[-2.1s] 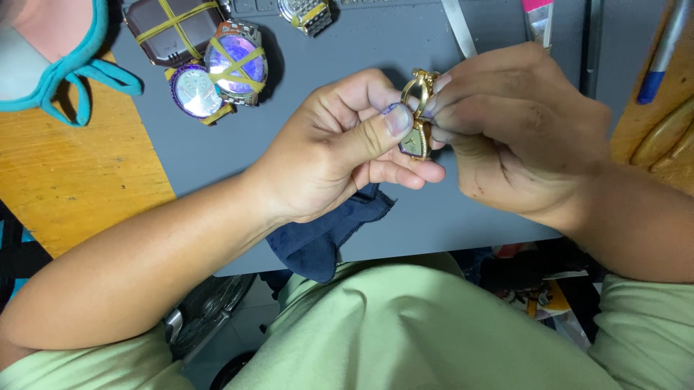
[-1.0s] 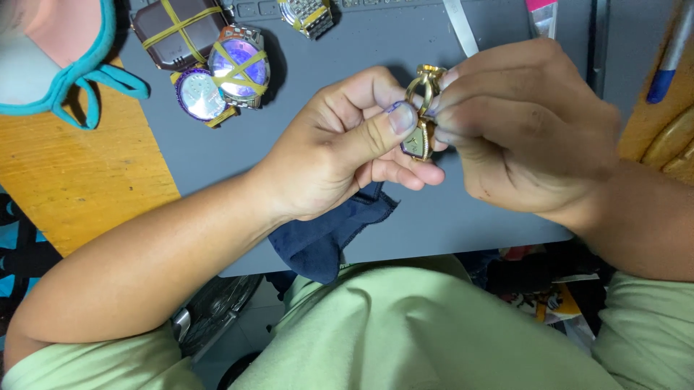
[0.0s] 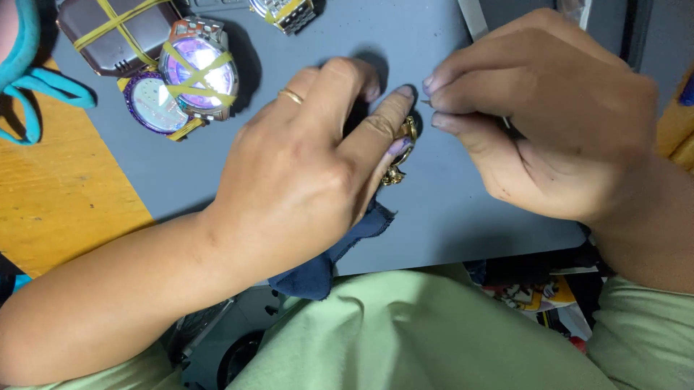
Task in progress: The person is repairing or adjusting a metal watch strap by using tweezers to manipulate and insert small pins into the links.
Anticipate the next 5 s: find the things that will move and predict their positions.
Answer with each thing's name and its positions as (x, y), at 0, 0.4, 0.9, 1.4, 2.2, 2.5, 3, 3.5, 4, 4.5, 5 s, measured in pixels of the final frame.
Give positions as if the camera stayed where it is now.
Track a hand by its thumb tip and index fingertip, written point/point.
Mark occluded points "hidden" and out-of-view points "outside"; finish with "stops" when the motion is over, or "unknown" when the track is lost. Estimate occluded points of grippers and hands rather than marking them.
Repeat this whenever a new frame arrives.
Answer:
gold watch with link strap: (402, 149) (403, 120) (409, 115) (411, 114) (413, 124) (427, 154) (431, 164) (438, 166) (423, 176) (421, 182) (432, 186)
small dark pin-pusher tool: (427, 102) (425, 99) hidden hidden hidden (475, 156) (468, 175) (492, 161) (463, 163) (455, 163) (461, 173)
left hand: (400, 137)/(401, 86) (417, 133)/(389, 91) (403, 116)/(400, 86) (406, 120)/(395, 85) (412, 142)/(423, 99) (417, 175)/(440, 128) (419, 182)/(444, 137) (409, 179)/(448, 129) (404, 164)/(429, 137) (401, 172)/(424, 145) (401, 176)/(427, 146)
right hand: (439, 95)/(441, 108) (441, 98)/(438, 106) (434, 99)/(437, 103) (419, 98)/(432, 99) (481, 103)/(502, 101) (492, 162)/(496, 152) (475, 169)/(481, 162) (483, 154)/(500, 126) (454, 159)/(470, 137) (442, 163)/(457, 139) (469, 173)/(460, 149)

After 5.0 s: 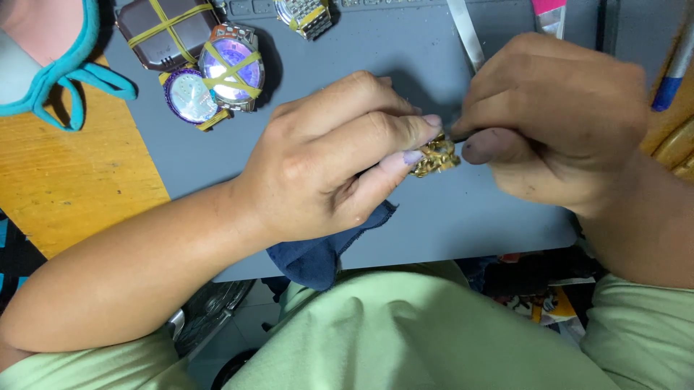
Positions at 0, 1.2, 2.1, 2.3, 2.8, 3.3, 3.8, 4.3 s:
gold watch with link strap: (434, 156) (425, 151) (400, 122) (400, 121) (400, 125) (404, 136) stops
steel tweezers: (466, 36) (466, 36) (464, 49) (532, 49) (574, 102) (527, 208) (514, 209) (513, 218)
small dark pin-pusher tool: (458, 139) (451, 139) hidden hidden hidden hidden (516, 85) (516, 85)
left hand: (409, 145)/(429, 124) (407, 144)/(428, 124) (397, 119)/(405, 99) (397, 124)/(395, 113) (403, 115)/(418, 99) (408, 121)/(420, 112) (407, 117)/(417, 116) (410, 123)/(418, 120)
right hand: (465, 146)/(458, 134) (457, 133)/(461, 131) (486, 95)/(491, 35) (500, 65)/(511, 39) (501, 120)/(549, 83) (468, 194)/(520, 184) (449, 191)/(501, 187) (446, 192)/(500, 194)

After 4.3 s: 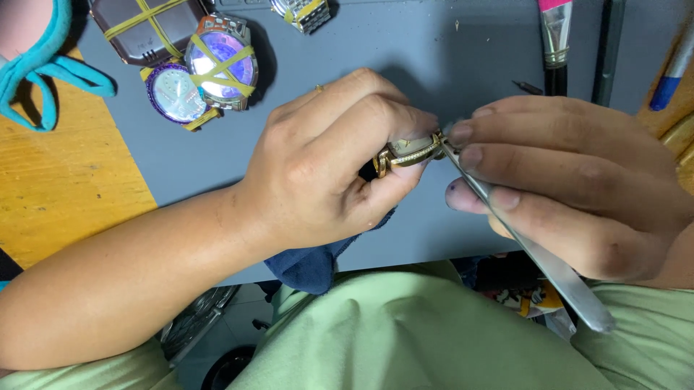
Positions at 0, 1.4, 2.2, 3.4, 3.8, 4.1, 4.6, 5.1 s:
gold watch with link strap: (410, 149) (399, 147) (388, 118) (392, 125) (389, 131) (389, 135) (394, 134) (418, 126)
steel tweezers: (525, 235) (506, 226) (569, 255) (544, 28) (511, 57) stops
left hand: (415, 133)/(424, 129) (397, 125)/(395, 137) (389, 111)/(365, 118) (376, 131)/(388, 118) (378, 130)/(388, 120) (388, 134)/(385, 130) (400, 137)/(415, 127) (400, 134)/(440, 87)
right hand: (450, 202)/(509, 207) (436, 195)/(490, 196) (470, 218)/(530, 214) (546, 45)/(568, 36) (447, 88)/(507, 85) (428, 101)/(458, 95) (438, 104)/(436, 101) (511, 130)/(488, 39)

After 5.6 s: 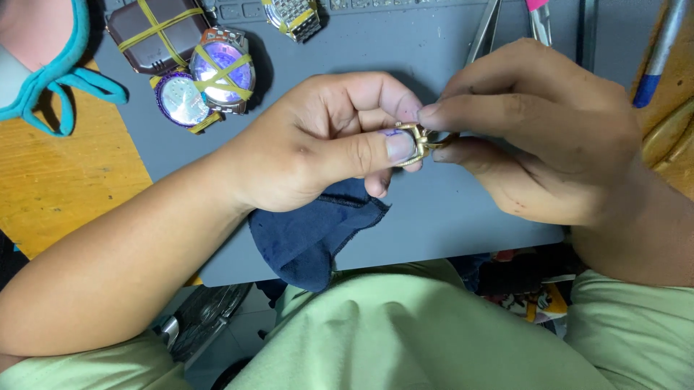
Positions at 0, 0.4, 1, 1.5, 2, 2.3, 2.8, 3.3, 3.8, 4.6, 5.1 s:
gold watch with link strap: (416, 142) (417, 145) (410, 117) (368, 71) (361, 79) (381, 75) (400, 111) (397, 112) (398, 111) (384, 144) (399, 129)
left hand: (406, 148)/(421, 136) (405, 152)/(424, 149) (390, 128)/(398, 134) (340, 77)/(357, 78) (336, 81)/(357, 82) (358, 85)/(378, 83) (386, 112)/(396, 119) (386, 113)/(399, 118) (385, 111)/(397, 118) (397, 121)/(399, 135) (389, 114)/(432, 120)
right hand: (437, 138)/(432, 114) (432, 143)/(423, 123) (528, 60)/(508, 39) (425, 64)/(423, 57) (411, 52)/(428, 62) (479, 47)/(476, 50) (432, 96)/(433, 110) (425, 96)/(430, 104) (430, 88)/(431, 101) (438, 105)/(426, 116) (448, 84)/(445, 102)

